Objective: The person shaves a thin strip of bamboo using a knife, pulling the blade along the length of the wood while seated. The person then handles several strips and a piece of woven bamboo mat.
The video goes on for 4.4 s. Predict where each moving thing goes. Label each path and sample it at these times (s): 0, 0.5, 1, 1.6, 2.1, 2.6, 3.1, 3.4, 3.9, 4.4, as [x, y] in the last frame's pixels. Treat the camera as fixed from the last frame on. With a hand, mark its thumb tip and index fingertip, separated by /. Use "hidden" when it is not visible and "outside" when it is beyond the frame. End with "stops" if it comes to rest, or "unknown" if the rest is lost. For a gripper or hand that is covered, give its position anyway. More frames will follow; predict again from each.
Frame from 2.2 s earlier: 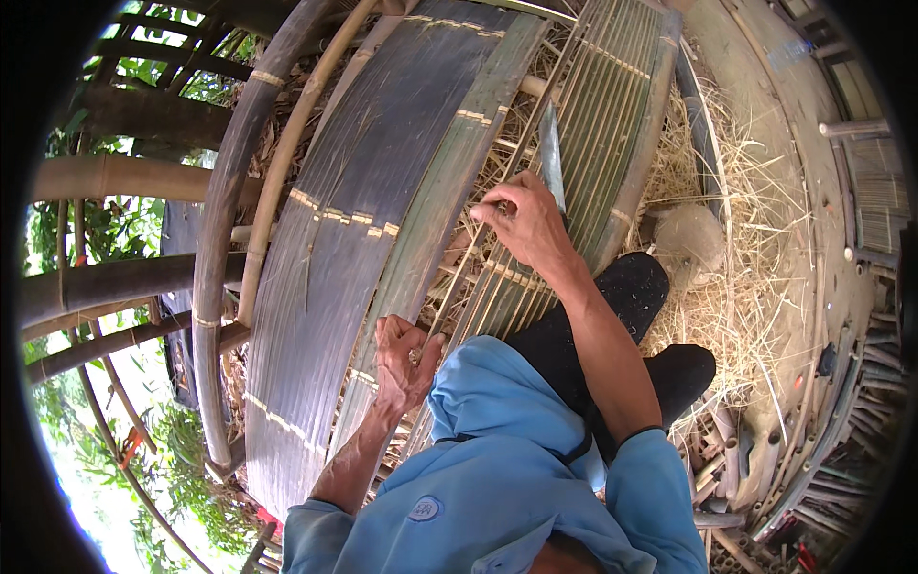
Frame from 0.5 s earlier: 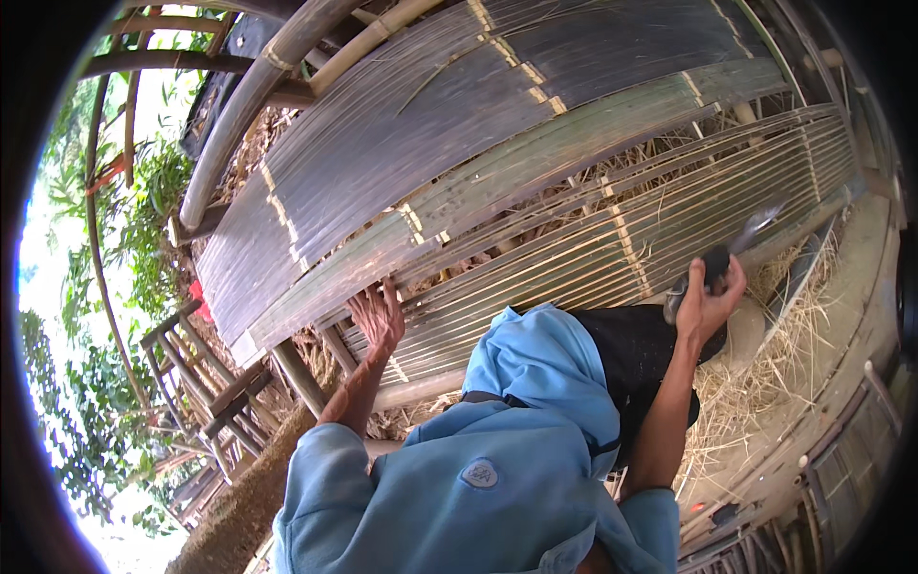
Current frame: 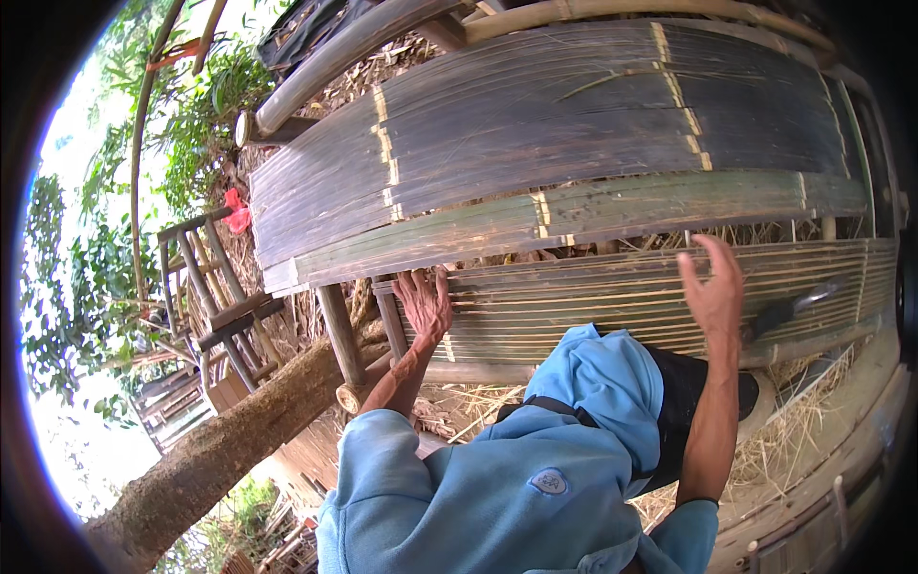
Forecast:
machete knife with black handle: [792, 306] [792, 306] [792, 306] [792, 306] [792, 306] [804, 298] [822, 351] [838, 383] hidden [774, 501]
long thin bamboo strip: hidden hidden hidden hidden hidden hidden [672, 186] [727, 198] [866, 455] [825, 517]
narrow bamboo slat: [574, 263] [574, 278] [576, 285] [581, 271] [750, 243] [750, 243] [750, 243] [750, 243] hidden hidden
left hand: [442, 274]/[416, 262] [430, 288]/[408, 283] [433, 280]/[414, 265] [436, 282]/[414, 270] [584, 304]/[597, 270] [655, 275]/[667, 252] [643, 225]/[664, 214] [677, 208]/[688, 184] unknown
right hand: [690, 256]/[703, 237] [651, 271]/[668, 256] [661, 290]/[703, 283] [674, 273]/[690, 249] [742, 322]/[782, 320] [742, 309]/[776, 316] [785, 359]/[780, 359] [792, 379]/[795, 382] [825, 439]/[839, 458] [729, 475]/[739, 487]

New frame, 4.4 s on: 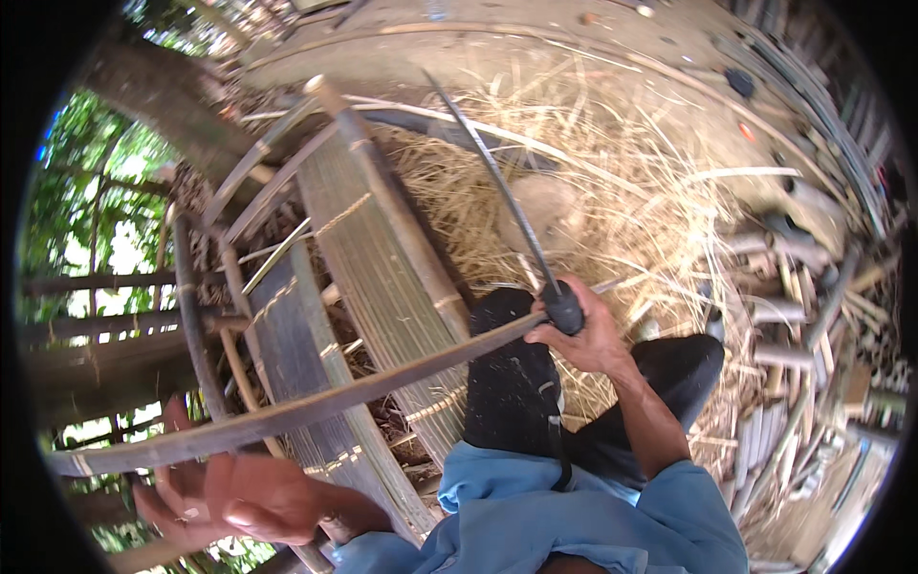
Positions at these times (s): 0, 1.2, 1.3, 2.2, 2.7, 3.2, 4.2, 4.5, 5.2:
machete knife with black handle: [519, 218] [525, 286] [521, 283] [441, 343] [487, 268] [543, 265] [509, 290] [468, 308] [489, 286]
long thin bamboo strip: [337, 400] [466, 359] [475, 363] [463, 357] [440, 340] [435, 318] [458, 353] [460, 359] [440, 344]
left hand: [210, 508]/[142, 475] [303, 522]/[359, 456] [320, 528]/[371, 458] [314, 524]/[366, 469] [267, 501]/[327, 465] [229, 465]/[298, 445] [330, 534]/[385, 485] [338, 543]/[390, 491] [297, 520]/[340, 481]
right hand: [526, 339]/[542, 288] [551, 347]/[565, 320] [546, 351]/[563, 323] [510, 371]/[527, 361] [536, 324]/[548, 317] [556, 298]/[564, 290] [537, 344]/[554, 322] [514, 359]/[535, 342] [529, 325]/[544, 319]

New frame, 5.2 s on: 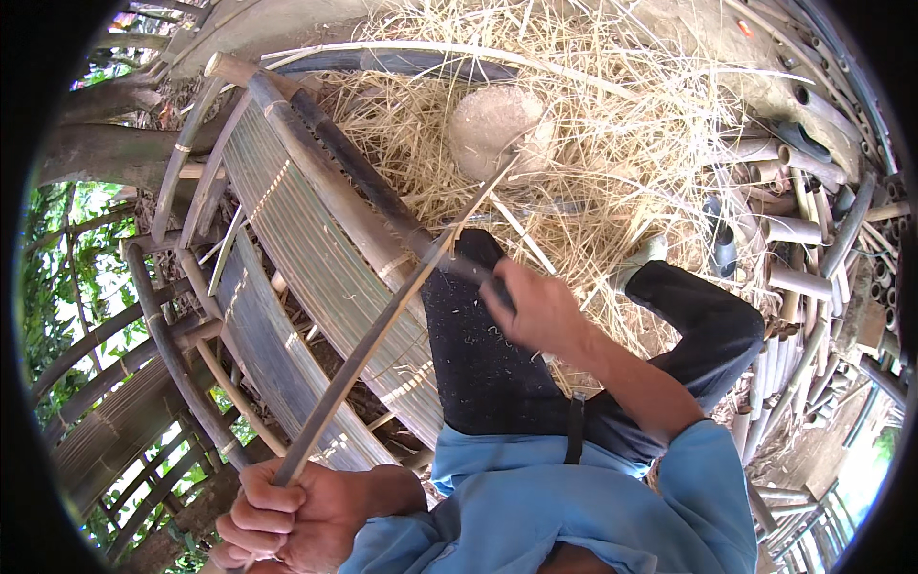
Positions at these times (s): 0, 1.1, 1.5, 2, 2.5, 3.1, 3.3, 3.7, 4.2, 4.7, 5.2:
machete knife with black handle: [427, 250] [335, 401] [433, 236] [479, 207] [537, 191] [353, 360] [465, 238] [465, 205] [552, 201] [461, 227] [438, 286]
long thin bamboo strip: [351, 366] [353, 376] [347, 381] [362, 336] [336, 351] [348, 406] [358, 394] [366, 357] [352, 338] [356, 370] [372, 372]
left hand: outside/[266, 555] outside/[259, 564] outside/[271, 556] outside/[254, 548] outside/[229, 559] outside/[276, 573] outside/[279, 569] outside/[265, 569] outside/[240, 548] outside/[268, 561] outside
right hand: [492, 286]/[511, 275] [452, 408]/[445, 377] [500, 294]/[519, 287] [525, 251]/[536, 239] [559, 239]/[574, 228] [458, 378]/[469, 346] [508, 295]/[529, 288] [504, 254]/[523, 242] [575, 232]/[585, 227] [510, 271]/[528, 262] [492, 308]/[511, 290]

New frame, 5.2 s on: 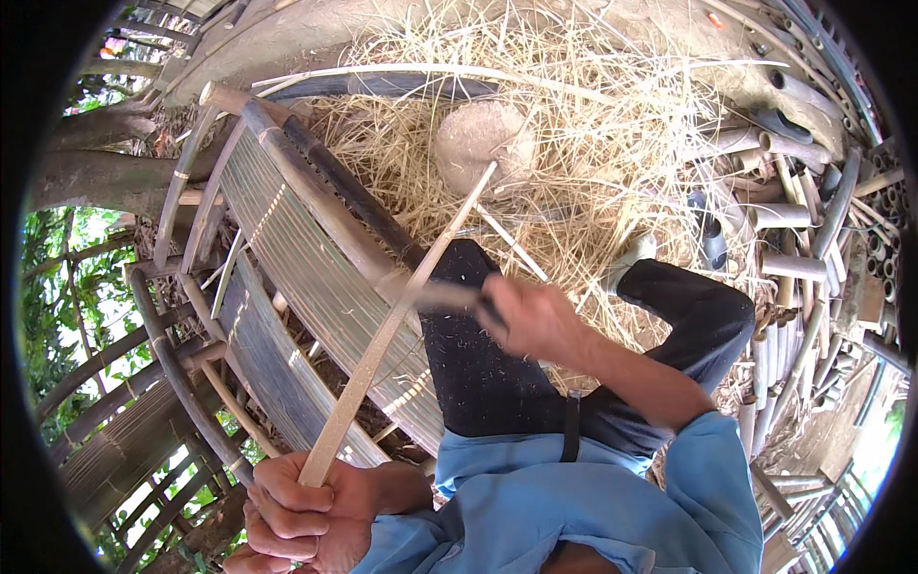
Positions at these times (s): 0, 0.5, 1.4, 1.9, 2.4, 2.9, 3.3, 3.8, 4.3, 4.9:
machete knife with black handle: [427, 294] [461, 239] [648, 103] [518, 82] [440, 333] [536, 112] [542, 180] [513, 241] [547, 201] [633, 80]
long thin bamboo strip: [366, 369] [347, 357] outside [288, 151] [475, 230] [480, 228] [514, 290] [483, 296] [525, 294] [538, 291]
left hand: outside/[288, 564] outside/[259, 547] [379, 62]/[360, 25] [332, 273]/[321, 231] [473, 345]/[481, 321] [462, 407]/[459, 379] [478, 407]/[492, 389] [467, 430]/[478, 396] [480, 424]/[493, 407] [475, 474]/[475, 450]
right hand: [479, 311]/[496, 294] [527, 269]/[538, 249] [651, 193]/[659, 194] [580, 192]/[595, 200] [498, 377]/[557, 317] [591, 168]/[627, 169] [593, 248]/[620, 228] [568, 283]/[610, 247] [596, 261]/[624, 248] [674, 127]/[689, 154]

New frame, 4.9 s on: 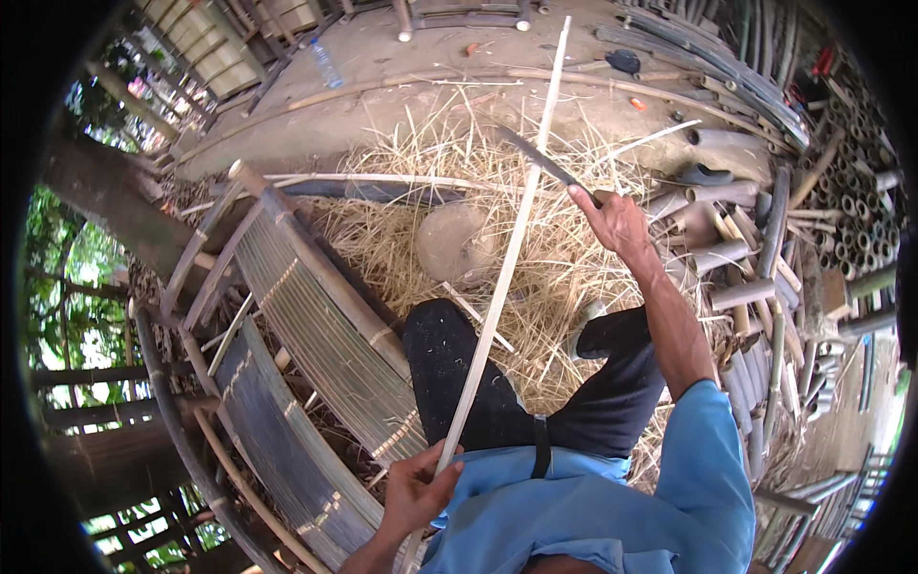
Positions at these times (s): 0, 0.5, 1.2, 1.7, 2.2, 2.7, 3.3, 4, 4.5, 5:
machete knife with black handle: [549, 166] [446, 350] [588, 192] [505, 240] [465, 291] [485, 284] [465, 316] [488, 269] [491, 264] [605, 182]
long thin bamboo strip: [495, 309] [451, 355] [523, 325] [451, 317] [455, 327] [465, 335] [466, 334] [466, 315] [469, 326] [511, 362]
left hand: [460, 465]/[458, 447] [458, 393]/[460, 371] [441, 498]/[447, 477] [455, 360]/[461, 347] [454, 381]/[460, 371] [458, 410]/[462, 402] [440, 445]/[444, 439] [450, 389]/[461, 379] [455, 392]/[466, 387] [454, 491]/[458, 483]
right hand: [577, 190]/[598, 210] [484, 366]/[520, 353] [572, 210]/[557, 227] [524, 279]/[528, 279] [500, 321]/[528, 315] [515, 313]/[545, 316] [512, 320]/[531, 307] [518, 300]/[533, 304] [514, 306]/[533, 304] [626, 212]/[618, 189]

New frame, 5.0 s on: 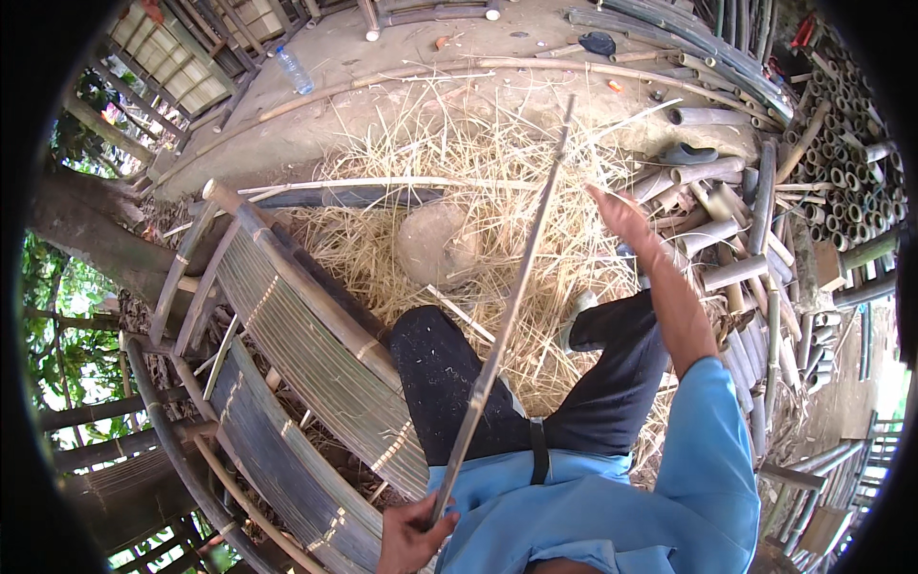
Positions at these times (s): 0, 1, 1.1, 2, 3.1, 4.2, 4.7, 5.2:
machete knife with black handle: [569, 172] [482, 186] [536, 146] [484, 192] [549, 213] [421, 358] [352, 540] [373, 507]
long thin bamboo strip: [488, 373] [445, 365] [468, 378] [446, 340] [384, 421] [316, 512] [383, 497] [386, 476]
left hand: [445, 509]/[449, 500] [435, 496]/[441, 484] [440, 518]/[448, 510] [429, 468]/[435, 454] [447, 473]/[429, 447] unknown
right hand: [594, 201]/[584, 179] [525, 212]/[535, 211] [570, 181]/[561, 160] [510, 222]/[531, 245] [520, 221]/[516, 236] [479, 411]/[457, 364] [471, 521]/[464, 488] [480, 495]/[461, 484]

